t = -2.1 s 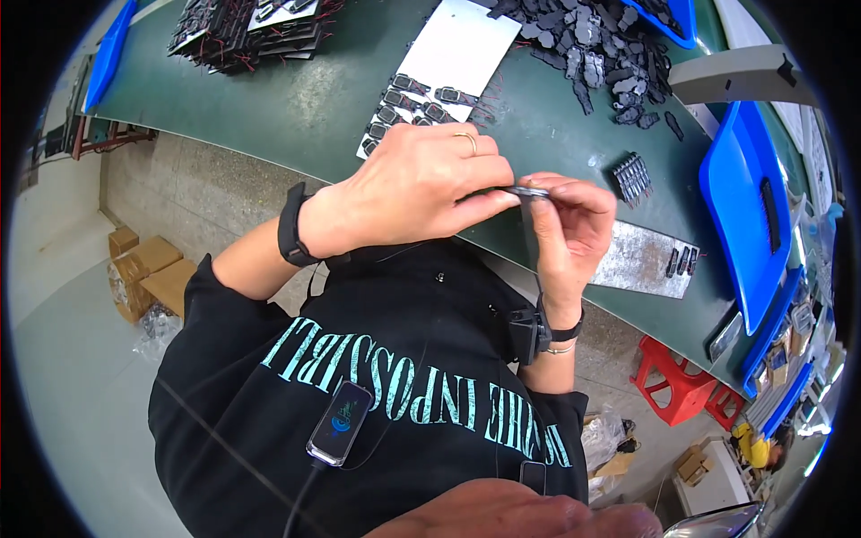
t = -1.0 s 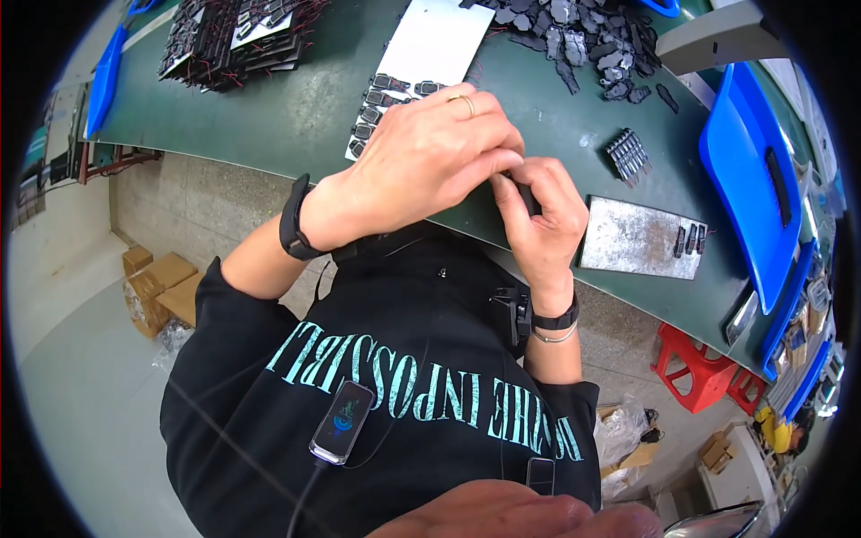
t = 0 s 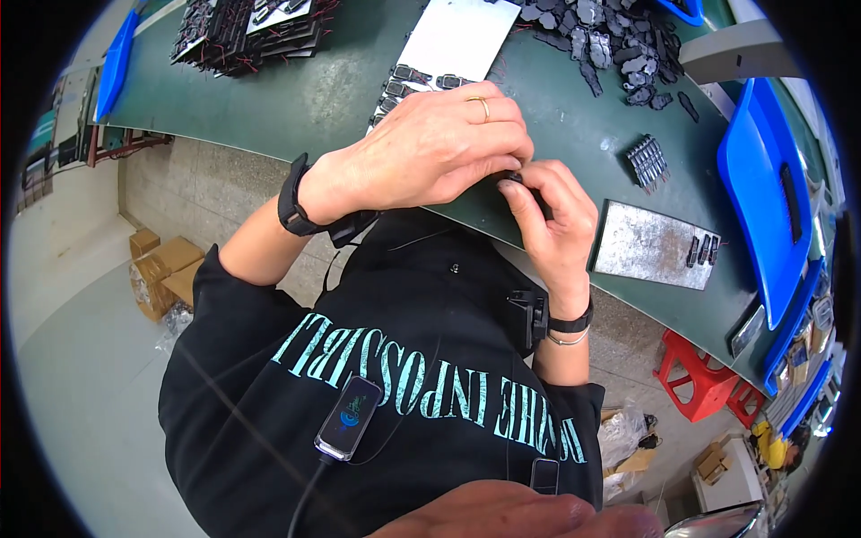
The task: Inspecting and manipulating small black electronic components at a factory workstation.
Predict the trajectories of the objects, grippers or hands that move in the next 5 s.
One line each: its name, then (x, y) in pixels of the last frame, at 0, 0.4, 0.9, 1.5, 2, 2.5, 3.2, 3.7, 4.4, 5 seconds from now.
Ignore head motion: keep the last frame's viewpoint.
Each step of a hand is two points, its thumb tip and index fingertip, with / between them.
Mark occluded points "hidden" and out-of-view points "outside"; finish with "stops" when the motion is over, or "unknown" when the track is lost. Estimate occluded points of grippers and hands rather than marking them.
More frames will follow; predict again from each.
black wired speaker module: (511, 176) (531, 166) (560, 186) (635, 173) stops
black wired speaker module: (453, 82) (453, 82) (453, 82) hidden hidden (539, 155) (535, 162) (549, 165) (569, 147) (575, 145)
flat black cover piece: hidden hidden hidden hidden hidden hidden hidden hidden (581, 89) (548, 154)
left hand: (503, 161)/(512, 153) (514, 161)/(520, 150) (528, 187)/(537, 170) (452, 102)/(455, 86) (454, 92)/(461, 78) (524, 167)/(529, 151) (537, 168)/(533, 167) (556, 169)/(540, 161) (578, 84)/(582, 71) (540, 157)/(543, 151)
right hand: (502, 184)/(514, 180) (521, 175)/(532, 166) (582, 200)/(592, 194) (622, 193)/(632, 196) (538, 173)/(540, 161) (549, 179)/(562, 155) (554, 171)/(560, 168) (563, 180)/(565, 173) (590, 171)/(586, 163) (601, 171)/(589, 156)

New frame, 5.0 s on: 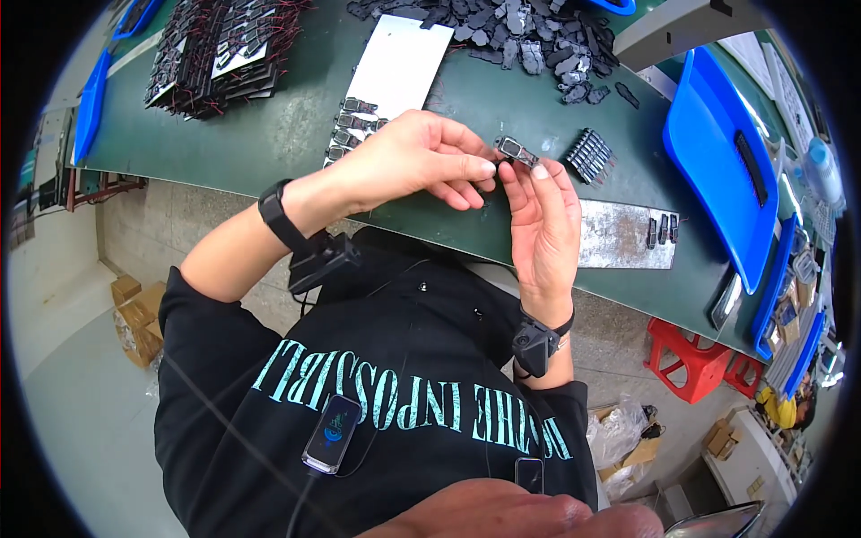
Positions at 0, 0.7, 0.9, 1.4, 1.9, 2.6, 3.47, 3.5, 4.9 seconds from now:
black wired speaker module: (515, 151) (501, 168) (501, 170) (503, 172) (492, 185) (484, 182) (483, 180) (483, 180) (488, 188)
flat black cover piece: (492, 164) (498, 163) (499, 165) (504, 170) (494, 183) (486, 178) (486, 176) (487, 176) (490, 186)
left hand: (485, 167)/(489, 162) (482, 170)/(498, 144) (480, 173)/(495, 148) (472, 174)/(487, 154) (474, 199)/(465, 178) (472, 195)/(465, 173) (471, 192)/(472, 168) (469, 191)/(473, 166) (475, 206)/(475, 189)
right hand: (544, 171)/(531, 160) (520, 172)/(515, 171) (521, 174)/(517, 172) (506, 179)/(521, 164) (498, 196)/(523, 170) (502, 192)/(504, 178) (503, 190)/(508, 174) stops

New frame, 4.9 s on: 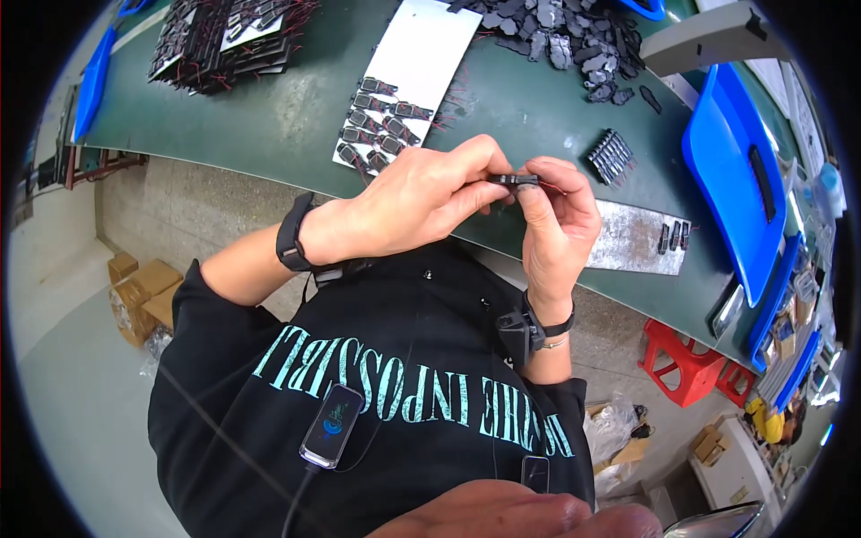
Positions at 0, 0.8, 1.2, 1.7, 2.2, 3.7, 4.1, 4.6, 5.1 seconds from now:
black wired speaker module: (513, 180) (506, 194) (508, 186) (518, 185) (528, 225) (600, 169) stops
black wired speaker module: (410, 110) (410, 110) (410, 110) (410, 110) (410, 110) (496, 154) (503, 173) (498, 169) (523, 178)
flat black cover piece: (513, 178) (506, 192) (512, 188) (519, 182) (528, 224) hidden hidden hidden hidden
left hand: (495, 197)/(497, 180) (479, 210)/(476, 194) (499, 178)/(502, 169) (499, 196)/(492, 174) (501, 229)/(485, 205) (488, 169)/(495, 155) (491, 176)/(500, 166) (482, 168)/(495, 162) (502, 197)/(518, 150)
right hand: (522, 189)/(536, 165) (499, 203)/(510, 188) (498, 191)/(512, 187) (529, 195)/(539, 177) (546, 228)/(552, 222) (520, 181)/(529, 149) (517, 178)/(525, 170) (518, 177)/(526, 174) (520, 191)/(521, 179)

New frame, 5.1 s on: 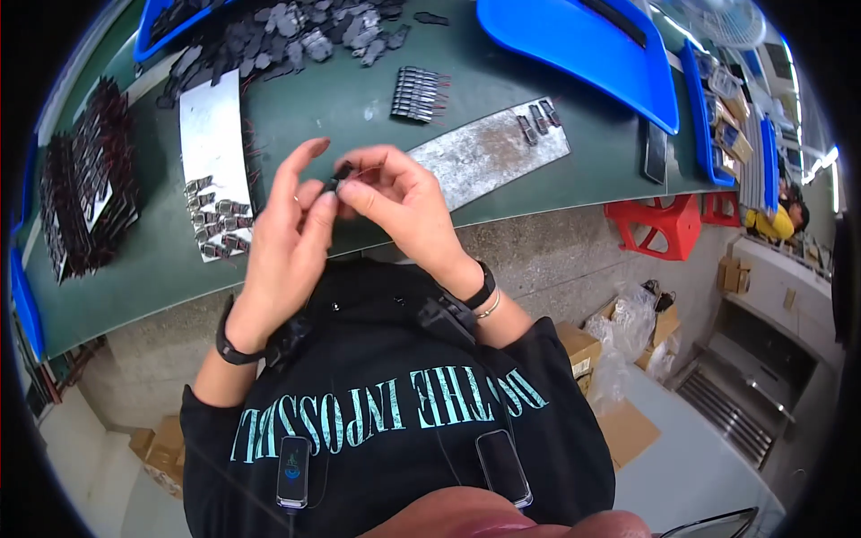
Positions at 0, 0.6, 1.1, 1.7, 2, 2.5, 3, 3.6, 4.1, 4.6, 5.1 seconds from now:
black wired speaker module: (339, 178) (503, 131) stops
black wired speaker module: (199, 184) (199, 184) (203, 183) (291, 167) (310, 169) (310, 171) (315, 174) (320, 180) (340, 159) (337, 136) (322, 167)
flat black cover piece: hidden hidden hidden hidden hidden hidden hidden hidden (315, 103) (311, 133) (308, 167)
left hand: (336, 204)/(329, 155) (394, 264)/(409, 226) (198, 191)/(196, 178) (285, 182)/(286, 170) (300, 184)/(314, 172) (313, 177)/(321, 177) (320, 176)/(312, 176) (313, 65)/(306, 60) (307, 107)/(313, 87) (305, 192)/(311, 159) (291, 186)/(290, 153)
right hand: (349, 188)/(345, 178) (503, 143)/(516, 112) (437, 151)/(434, 134) (332, 151)/(312, 128) (340, 159)/(332, 149) (336, 170)/(339, 161) (334, 172)/(334, 164) (345, 179)/(349, 177) (367, 163)/(363, 157) (368, 144)/(353, 138) (347, 158)/(346, 157)

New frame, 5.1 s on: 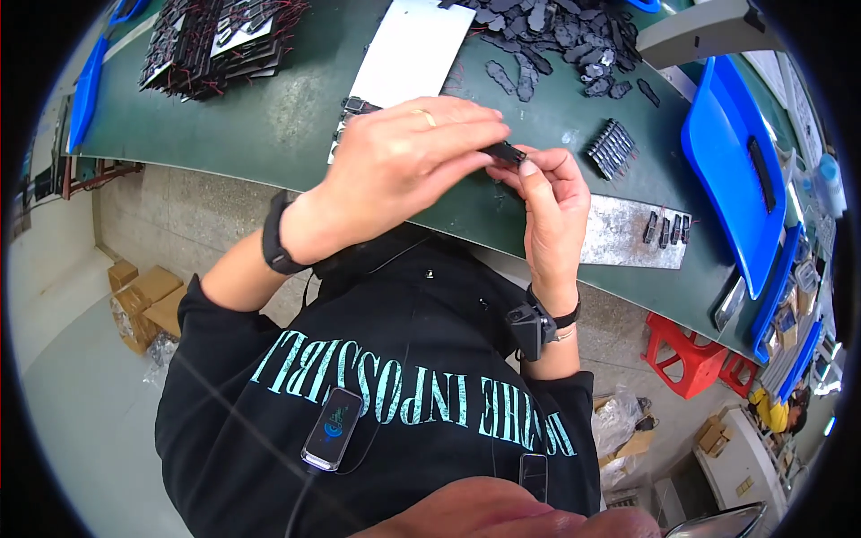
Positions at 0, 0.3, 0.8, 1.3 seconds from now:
flat black cover piece: (500, 149) (504, 158) (502, 162) (511, 164)
left hand: (470, 153)/(494, 125) (481, 162)/(502, 135) (478, 165)/(498, 139) (473, 165)/(501, 145)
right hand: (528, 162)/(526, 160) (522, 167)/(519, 164) (518, 170)/(516, 165) (512, 171)/(526, 153)

